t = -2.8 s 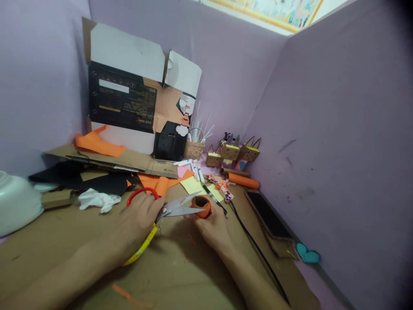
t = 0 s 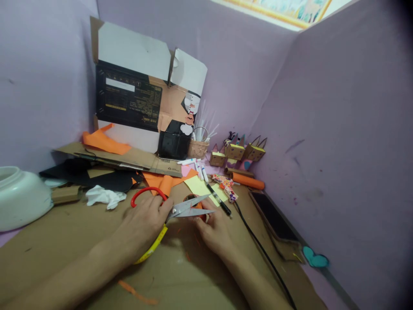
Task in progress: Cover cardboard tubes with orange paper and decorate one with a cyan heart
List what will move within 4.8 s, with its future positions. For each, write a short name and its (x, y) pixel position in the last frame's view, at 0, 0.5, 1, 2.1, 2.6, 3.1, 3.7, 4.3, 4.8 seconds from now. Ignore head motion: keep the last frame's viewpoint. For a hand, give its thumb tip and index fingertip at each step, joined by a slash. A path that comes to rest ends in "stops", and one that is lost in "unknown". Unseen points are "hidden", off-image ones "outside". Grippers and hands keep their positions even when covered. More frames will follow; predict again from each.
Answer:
red and yellow handled scissors: (170, 215) (170, 216) (141, 192) (127, 196) (120, 220) (119, 203) stops
short orange-covered cardboard tube: (196, 209) (196, 208) (199, 204) (210, 199) (207, 200) (208, 198) (199, 198) stops
short orange-covered cardboard tube: (166, 186) (166, 186) (166, 186) (166, 186) (166, 186) (177, 184) (187, 195) stops
left hand: (158, 213)/(168, 204) (157, 217)/(169, 210) (146, 196)/(143, 197) (129, 196)/(126, 197) (147, 179)/(140, 180) (182, 184)/(177, 172) (189, 205)/(191, 196) (191, 206)/(191, 191) (179, 183)/(183, 188)
right hand: (194, 216)/(184, 205) (194, 215)/(187, 214) (192, 213)/(192, 200) (214, 191)/(210, 191) (203, 197)/(206, 190) (204, 198)/(205, 187) (195, 205)/(193, 196) (205, 234)/(204, 217) outside/(127, 254)

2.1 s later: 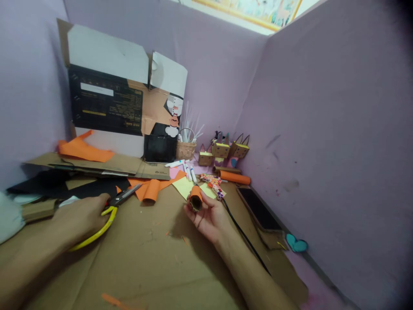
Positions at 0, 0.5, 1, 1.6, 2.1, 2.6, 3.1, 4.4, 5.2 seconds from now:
red and yellow handled scissors: (111, 205) (103, 231) (102, 213) stops
short orange-covered cardboard tube: (196, 199) (192, 201) (194, 198) (186, 199) (186, 201) (186, 201) (186, 201) (186, 208) (179, 219)
short orange-covered cardboard tube: (152, 192) (152, 192) (163, 188) (174, 198) (174, 198) (174, 199) (174, 199) (152, 189) (153, 192)
left hand: (112, 205)/(109, 207) (130, 186)/(123, 187) (167, 187)/(163, 176) (176, 208)/(179, 198) (178, 208)/(178, 193) (164, 186)/(170, 191) (168, 193)/(170, 189) (162, 194)/(155, 187) (188, 222)/(180, 228)
right hand: (199, 191)/(196, 192) (188, 198)/(192, 190) (189, 199)/(191, 188) (183, 206)/(180, 198) (191, 235)/(190, 218) outside/(109, 266) unknown

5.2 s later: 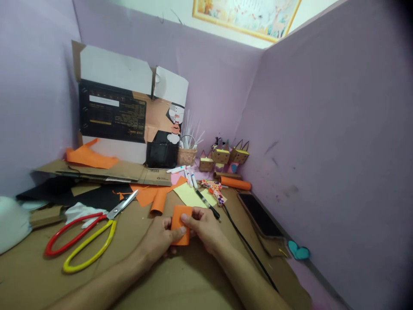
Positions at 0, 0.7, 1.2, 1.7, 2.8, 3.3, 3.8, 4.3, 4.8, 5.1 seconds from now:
short orange-covered cardboard tube: (181, 225) (176, 217) (172, 216) (173, 207) hidden hidden (172, 211) (179, 216) stops
cyan paper heart: (298, 251) (298, 251) (298, 251) (298, 251) (298, 251) (297, 245) (189, 198) (182, 213) stops
left hand: (190, 228)/(183, 234) (182, 221)/(169, 231) (174, 210)/(167, 207) (179, 217)/(171, 229) unknown
right hand: (180, 216)/(180, 217) (207, 213)/(203, 221) (188, 213)/(189, 225) (177, 223)/(182, 238) (324, 259)/(309, 247) (319, 253)/(302, 248) (195, 203)/(189, 193) (185, 209)/(189, 212) stops

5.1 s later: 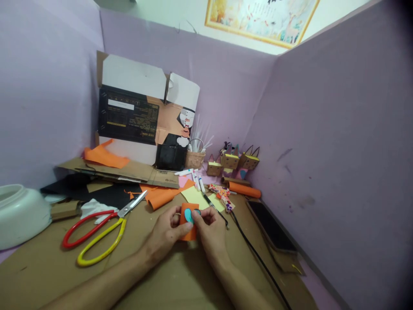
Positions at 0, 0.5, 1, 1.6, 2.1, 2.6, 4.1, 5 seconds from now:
short orange-covered cardboard tube: (161, 199) (161, 199) (161, 199) (161, 199) (161, 199) (161, 199) (183, 216) (183, 216)
left hand: (194, 224)/(192, 212) (195, 220)/(190, 210) (196, 226)/(192, 216) (189, 226)/(194, 224) (192, 226)/(193, 224) (193, 223)/(190, 227) (182, 225)/(187, 211) (184, 228)/(191, 216)
right hand: (193, 211)/(198, 218) (192, 213)/(195, 221) (188, 221)/(189, 219) (190, 225)/(192, 222) (189, 224)/(192, 222) (193, 214)/(188, 225) (188, 234)/(184, 208) (190, 227)/(187, 218)

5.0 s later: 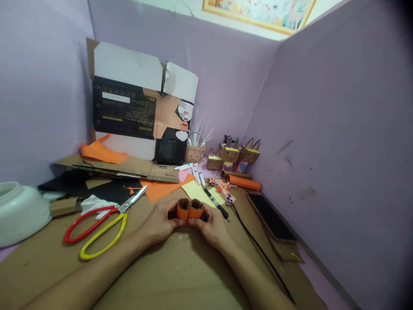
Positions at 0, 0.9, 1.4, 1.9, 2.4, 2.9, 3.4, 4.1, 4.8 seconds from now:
short orange-covered cardboard tube: (196, 212) (196, 212) (197, 210) (197, 209) (199, 208) (190, 213) (177, 201) (188, 214) (188, 218)
short orange-covered cardboard tube: (183, 210) (184, 210) (184, 210) (183, 210) (162, 195) stops
cyan paper heart: hidden hidden hidden (200, 231) (200, 231) (200, 231) (197, 230) (194, 210) (188, 213)
left hand: (185, 222)/(192, 209) (183, 222)/(189, 214) (189, 217)/(192, 209) (190, 211)/(189, 214) (187, 210)/(185, 203) (194, 226)/(195, 212) (184, 211)/(180, 206) (191, 224)/(193, 210) (195, 212)/(192, 212)
right hand: (191, 220)/(188, 212) (192, 219)/(188, 213) (191, 212)/(189, 204) (193, 209)/(190, 205) (195, 209)/(195, 200) (195, 206)/(186, 209) (205, 230)/(189, 230) (197, 210)/(202, 214) (191, 214)/(198, 217)

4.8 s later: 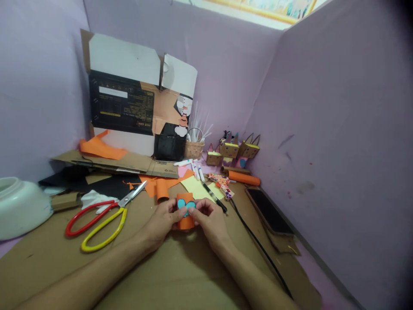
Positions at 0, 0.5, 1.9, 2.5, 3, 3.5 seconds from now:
short orange-covered cardboard tube: (186, 212) (186, 215) (186, 217) (186, 220) (186, 217) (188, 216)
cyan paper heart: (186, 207) (187, 210) (186, 212) (186, 216) (188, 211) hidden
left hand: (192, 206)/(190, 206) (195, 212)/(191, 212) (191, 214)/(187, 219) (191, 216)/(188, 219) (193, 215)/(191, 215) (184, 217)/(192, 220)
right hand: (189, 209)/(196, 211) (188, 209)/(192, 208) (184, 216)/(189, 209) (186, 222)/(190, 216) (187, 217)/(192, 214) (190, 216)/(186, 215)

